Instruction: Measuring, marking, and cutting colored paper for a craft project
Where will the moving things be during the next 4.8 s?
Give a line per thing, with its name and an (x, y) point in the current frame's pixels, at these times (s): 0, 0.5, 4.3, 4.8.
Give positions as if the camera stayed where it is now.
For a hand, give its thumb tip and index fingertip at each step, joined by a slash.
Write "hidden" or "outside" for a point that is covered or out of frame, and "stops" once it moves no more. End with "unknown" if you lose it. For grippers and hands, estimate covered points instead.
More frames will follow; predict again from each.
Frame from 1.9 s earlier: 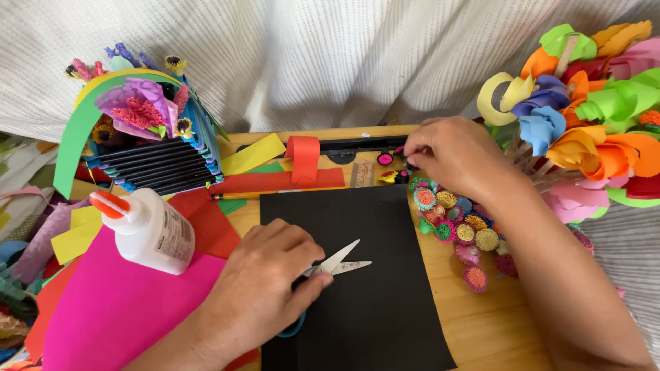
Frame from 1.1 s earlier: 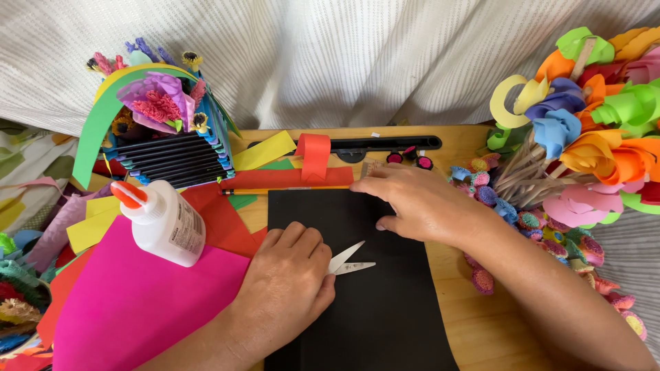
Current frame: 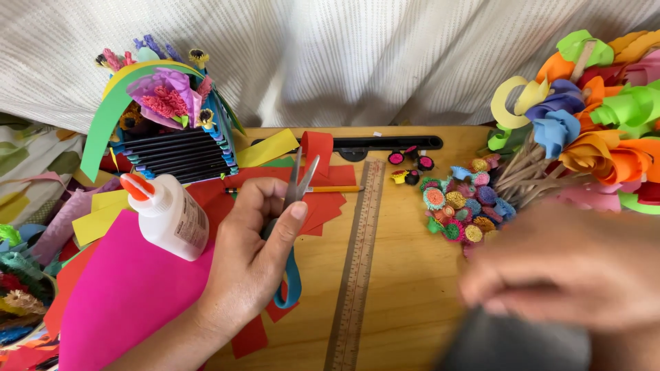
scissors with teal handles: (291, 206) (285, 232) (321, 237) (325, 246)
black paper sheet: (516, 345) (368, 286) (316, 278) (328, 284)
left hand: (299, 208)/(294, 202) (304, 240)/(283, 204) (354, 295)/(298, 245) (357, 302)/(301, 256)
right hand: (486, 307)/(478, 309) (393, 213)/(371, 197) unknown

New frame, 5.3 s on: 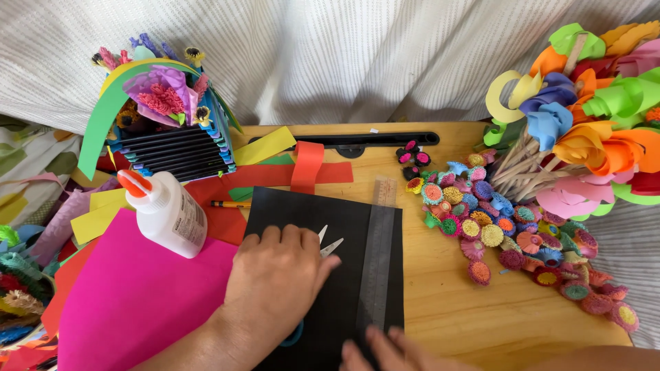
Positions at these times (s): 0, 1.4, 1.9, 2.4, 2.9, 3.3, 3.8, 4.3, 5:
black paper sheet: (328, 289) (319, 281) (319, 281) (320, 276) (318, 271) (316, 270) stops
clear plastic ruler: (375, 273) (376, 249) (381, 256) (380, 261) (378, 256) stops
yellow pencil: (232, 204) (343, 163) (348, 238) (342, 240) (336, 237) (332, 236) (328, 234) stops
left hand: (337, 260)/(302, 253) (299, 219)/(329, 199) (350, 255)/(346, 260) (355, 283)/(361, 246) (353, 277)/(351, 240) (350, 275)/(346, 238) (346, 273)/(343, 237) stops
right hand: (379, 368)/(345, 354) (356, 356)/(346, 284) (362, 364)/(350, 298) (367, 354)/(367, 289) (389, 307)/(371, 285) (390, 307)/(368, 284) (390, 307)/(365, 283) (391, 306)/(366, 282) (388, 312)/(369, 281)

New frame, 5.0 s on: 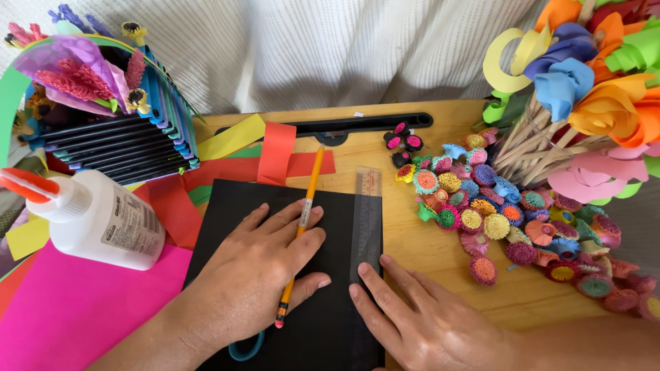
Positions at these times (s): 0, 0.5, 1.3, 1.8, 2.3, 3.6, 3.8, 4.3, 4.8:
black paper sheet: (286, 278) (286, 278) (285, 280) (282, 277) (278, 276) (272, 272) stops
yellow pencil: (300, 234) (301, 235) (300, 236) (296, 231) (292, 225) (319, 231) stops
left hand: (327, 279)/(319, 238) (328, 280)/(318, 239) (326, 280)/(316, 240) (323, 274)/(310, 236) (321, 267)/(307, 230) (335, 256)/(332, 235) (337, 258)/(332, 233) (346, 266)/(334, 236) (345, 265)/(335, 238)
right hand: (379, 327)/(356, 291) (384, 322)/(359, 292) (387, 323)/(358, 293) (364, 367)/(354, 286) (366, 355)/(355, 284) (365, 362)/(354, 272) (365, 363)/(354, 271) (375, 367)/(356, 271) (371, 370)/(354, 272)

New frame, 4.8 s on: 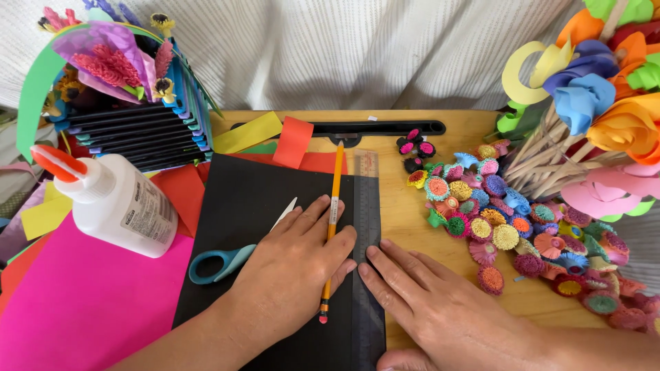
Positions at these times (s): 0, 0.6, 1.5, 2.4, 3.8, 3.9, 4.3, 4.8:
clear plastic ruler: (368, 258) (367, 256) (366, 261) (367, 262) (367, 274) stops
left hand: (354, 262)/(346, 235) (353, 272)/(355, 243) stops
right hand: (374, 368)/(363, 270) (372, 366)/(361, 267) (379, 358)/(361, 269) (379, 356)/(361, 269) (371, 329)/(370, 265) (370, 330)/(370, 264) (368, 337)/(370, 262) (368, 337)/(372, 262)

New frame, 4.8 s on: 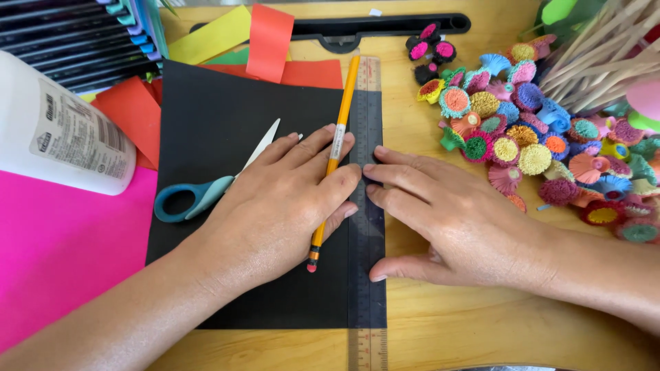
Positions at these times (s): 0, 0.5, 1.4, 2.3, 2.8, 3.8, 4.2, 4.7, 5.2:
right hand: (369, 282)/(375, 199) (371, 283)/(374, 201) (371, 286)/(374, 200) (371, 284)/(374, 200) (370, 281)/(373, 197) (371, 281)/(365, 186) (371, 281)/(383, 222) (372, 282)/(368, 174) (376, 281)/(362, 153)

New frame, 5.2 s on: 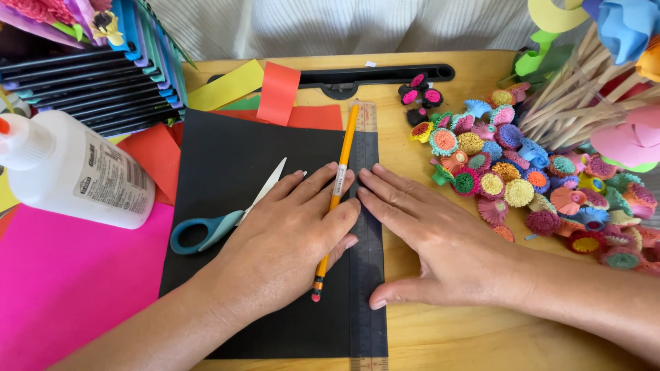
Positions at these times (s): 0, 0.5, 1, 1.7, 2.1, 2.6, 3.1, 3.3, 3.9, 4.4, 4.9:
yellow pencil: (336, 199) (336, 200) (335, 199) (336, 204) (339, 201) (331, 199) (316, 186) (319, 183) (271, 202) (331, 173) (277, 155)
left hand: (352, 240)/(348, 210) (353, 241)/(349, 212) (352, 239)/(347, 213) (351, 243)/(348, 215) (354, 242)/(349, 212) (345, 234)/(342, 214) (343, 214)/(337, 177) (358, 220)/(334, 137) (310, 175)/(333, 141) (339, 196)/(336, 180) (310, 120)/(318, 84)

